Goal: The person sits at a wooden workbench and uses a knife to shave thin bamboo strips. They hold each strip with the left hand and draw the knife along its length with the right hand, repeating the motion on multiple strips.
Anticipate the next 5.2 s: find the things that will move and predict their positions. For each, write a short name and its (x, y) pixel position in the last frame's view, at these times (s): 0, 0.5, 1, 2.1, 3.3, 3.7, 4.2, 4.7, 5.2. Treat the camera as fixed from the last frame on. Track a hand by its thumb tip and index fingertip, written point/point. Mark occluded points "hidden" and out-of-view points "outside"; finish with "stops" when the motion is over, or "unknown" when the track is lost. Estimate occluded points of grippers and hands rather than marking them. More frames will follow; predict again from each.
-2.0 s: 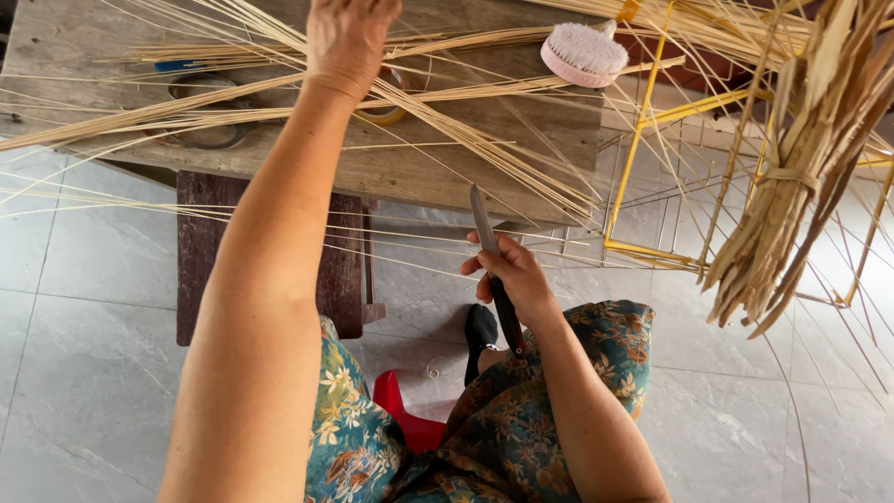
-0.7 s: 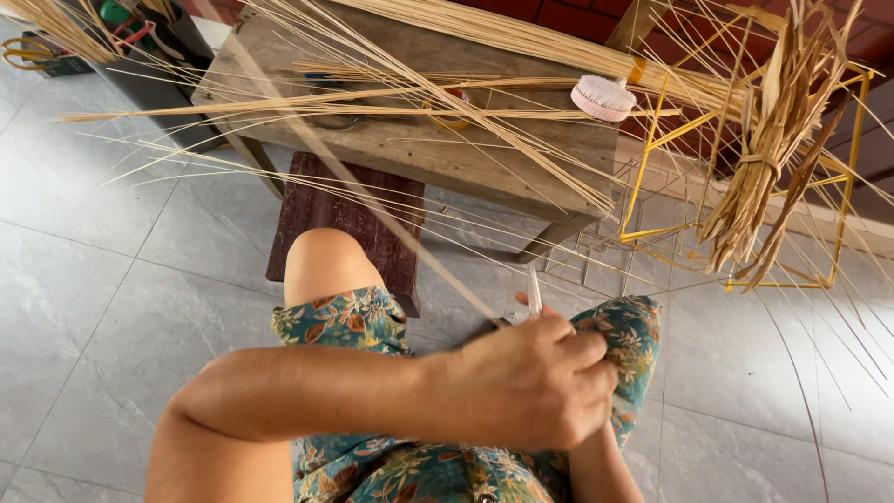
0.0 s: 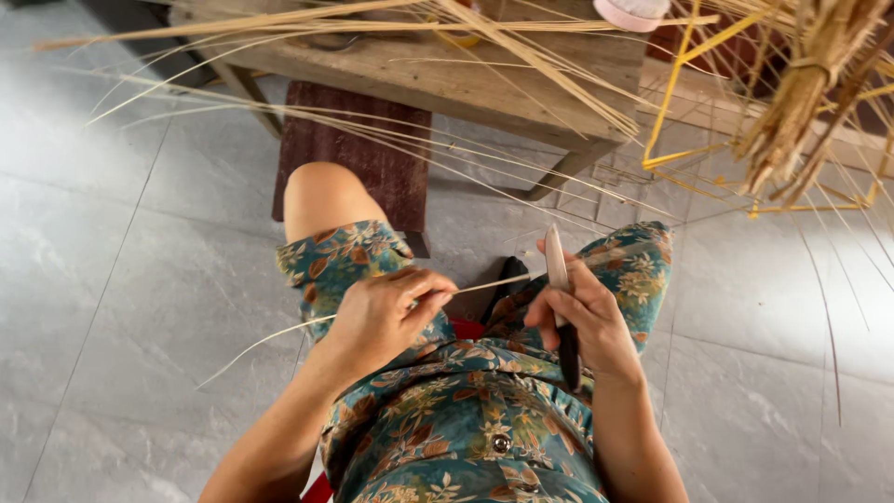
knife with black handle: (563, 307) (539, 319) (664, 316) (688, 316) (603, 318) (591, 313) (612, 324) (642, 315) (565, 327)
long thin bamboo strip: (447, 293) (494, 284) (474, 271) (462, 262) (457, 274) (451, 276) (473, 263) (478, 277) (492, 282)
left hand: (443, 297)/(444, 291) (478, 298)/(484, 289) (431, 285)/(439, 279) (441, 277)/(451, 274) (468, 277)/(473, 274) (459, 281)/(464, 275) (449, 275)/(456, 265) (442, 285)/(450, 275) (467, 293)/(474, 286)
right hand: (554, 291)/(544, 249) (528, 297)/(520, 262) (690, 278)/(692, 243) (706, 286)/(709, 246) (609, 293)/(612, 248) (593, 279)/(593, 244) (614, 295)/(614, 252) (652, 282)/(657, 247) (567, 300)/(560, 263)

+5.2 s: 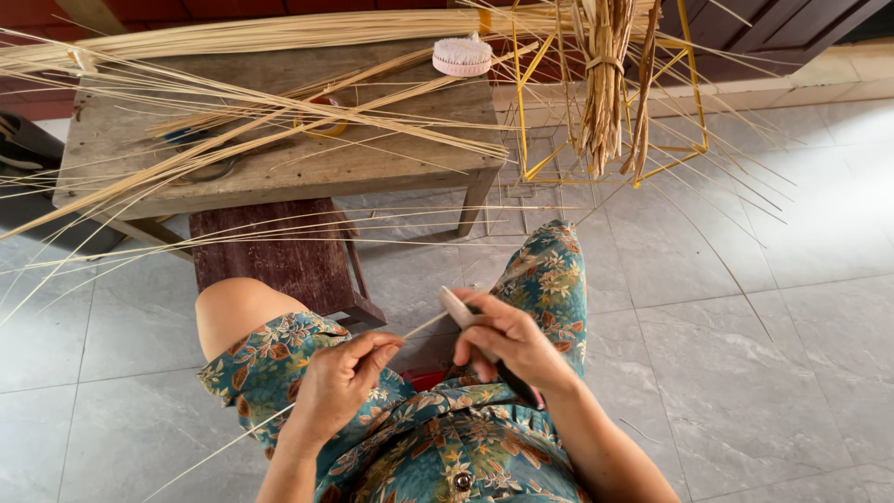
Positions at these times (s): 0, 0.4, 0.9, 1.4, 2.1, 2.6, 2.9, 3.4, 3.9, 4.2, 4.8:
knife with black handle: (489, 349) (495, 336) (562, 302) (537, 314) (528, 318) (485, 337) (546, 302) (530, 309) (466, 342) (469, 335) (466, 345)
long thin bamboo strip: (412, 333) (420, 328) (412, 317) (419, 319) (422, 313) (415, 322) (425, 310) (422, 310) (416, 310) (424, 294) (427, 294)
left hand: (391, 352)/(397, 343) (391, 354)/(399, 344) (369, 353)/(378, 345) (374, 354)/(383, 345) (370, 349)/(378, 341) (387, 346)/(395, 337) (380, 347)/(387, 339) (377, 345)/(384, 337) (390, 335)/(396, 329) stops
right hand: (480, 325)/(465, 293) (482, 312)/(468, 284) (550, 273)/(545, 237) (527, 278)/(517, 258) (519, 282)/(511, 259) (469, 310)/(457, 294) (536, 269)/(528, 236) (524, 273)/(514, 251) (445, 315)/(429, 298) (454, 303)/(439, 284) (444, 316)/(427, 288)

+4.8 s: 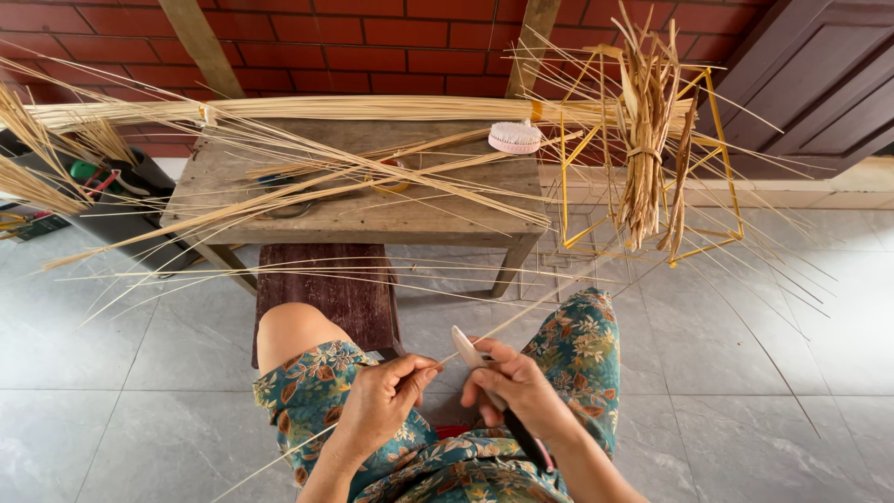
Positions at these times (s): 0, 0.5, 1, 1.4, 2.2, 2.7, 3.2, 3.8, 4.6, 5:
knife with black handle: (499, 400) (576, 351) (525, 376) (544, 374) (507, 392) (567, 368) (584, 359) (525, 388) (518, 398) (592, 360)
long thin bamboo strip: (467, 345) (467, 343) (464, 349) (466, 353) (445, 377) (454, 368) (482, 359) (480, 361) (478, 369) (505, 351)
left hand: (433, 375)/(438, 371) (415, 377)/(424, 377) (418, 377)/(427, 373) (417, 385)/(427, 382) (430, 392)/(436, 388) (419, 394)/(427, 391) (405, 398)/(415, 396) (425, 398)/(433, 393) (433, 397)/(441, 394) (419, 394)/(427, 393)
right hand: (481, 368)/(467, 339) (566, 313)/(558, 284) (505, 343)/(492, 326) (530, 336)/(523, 321) (494, 363)/(480, 350) (552, 337)/(542, 313) (578, 328)/(571, 307) (505, 363)/(492, 348) (512, 367)/(500, 347) (587, 329)/(578, 313)

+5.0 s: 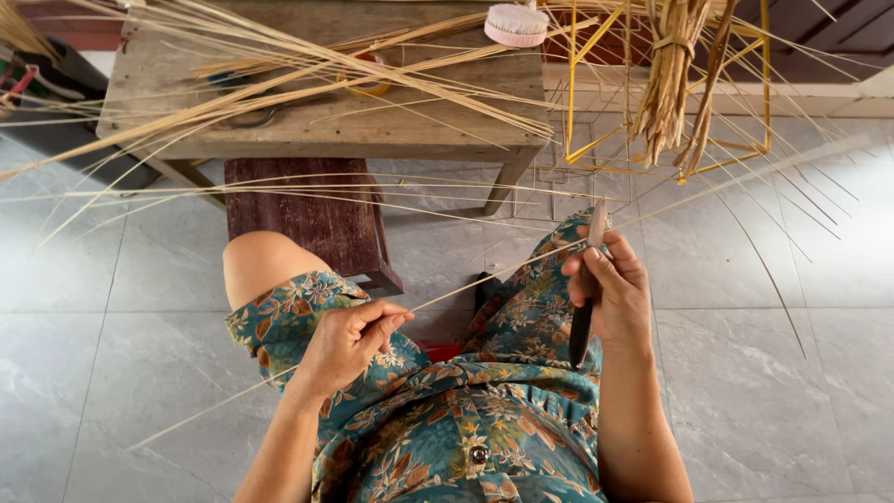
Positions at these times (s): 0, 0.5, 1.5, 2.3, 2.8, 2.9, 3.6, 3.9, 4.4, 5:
knife with black handle: (588, 284) (536, 300) (583, 289) (501, 318) (546, 310) (502, 331) (570, 282) (516, 315) (577, 279) (577, 277)
long thin bamboo strip: (496, 274) (502, 264) (478, 281) (484, 273) (494, 278) (505, 274) (497, 264) (516, 259) stops
left hand: (404, 320)/(412, 317) (400, 320)/(409, 316) (409, 323)/(417, 320) (415, 322)/(423, 318) (413, 324)/(424, 320) (418, 325)/(429, 319) (400, 322)/(413, 316) (424, 317)/(435, 313) (406, 319)/(418, 317) (406, 319)/(418, 317)
right hand: (586, 251)/(577, 233) (528, 267)/(515, 252) (577, 255)/(569, 222) (488, 291)/(477, 282) (531, 283)/(518, 260) (491, 303)/(477, 288) (570, 246)/(560, 227) (502, 287)/(492, 264) (567, 247)/(558, 228) (572, 245)/(564, 220)

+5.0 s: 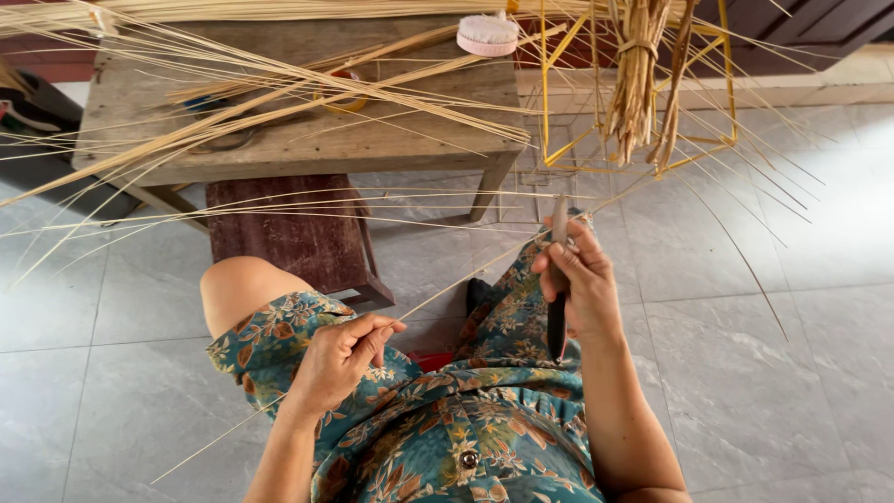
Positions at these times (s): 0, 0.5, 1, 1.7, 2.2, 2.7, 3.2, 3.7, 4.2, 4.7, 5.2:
knife with black handle: (557, 278) (511, 304) (544, 283) (487, 314) (581, 272) (515, 306) (464, 339) (495, 311) (472, 325) (497, 318) (540, 284)
long thin bamboo strip: (496, 260) (490, 257) (491, 258) (487, 250) (513, 253) (505, 249) (504, 250) (515, 233) (512, 229) (526, 234) (525, 234)
right hand: (550, 247)/(542, 223) (490, 276)/(478, 258) (537, 250)/(527, 229) (467, 290)/(453, 276) (577, 238)/(569, 214) (502, 272)/(492, 260) (446, 317)/(431, 296) (481, 280)/(468, 266) (460, 294)/(448, 273) (482, 284)/(471, 258) (528, 250)/(519, 230)

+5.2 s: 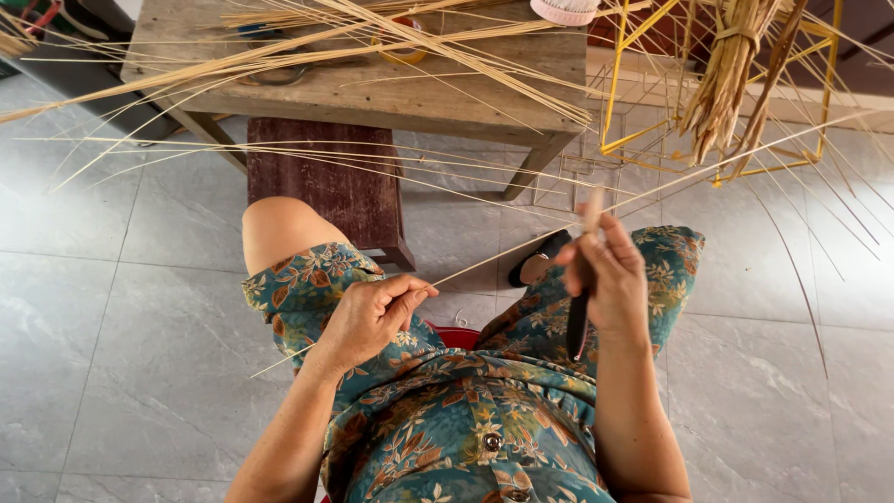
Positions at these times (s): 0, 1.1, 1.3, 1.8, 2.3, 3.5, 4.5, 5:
knife with black handle: (584, 275) (586, 273) (499, 307) (510, 297) (513, 300) (525, 283) (497, 302) (479, 314)
long thin bamboo strip: (581, 221) (567, 211) (576, 218) (569, 202) (573, 212) (564, 199) (575, 201) (589, 219)
left hand: (425, 294)/(434, 293) (409, 294)/(422, 291) (418, 299)/(432, 288) (401, 299)/(415, 287) (407, 297)/(421, 286) (390, 292)/(403, 281) (417, 285)/(427, 283) (427, 289)/(439, 280)
right hand: (579, 238)/(571, 216) (583, 237)/(584, 204) (489, 278)/(479, 249) (497, 267)/(485, 253) (503, 276)/(496, 237) (506, 255)/(490, 230) (481, 273)/(467, 253) (468, 289)/(456, 260)

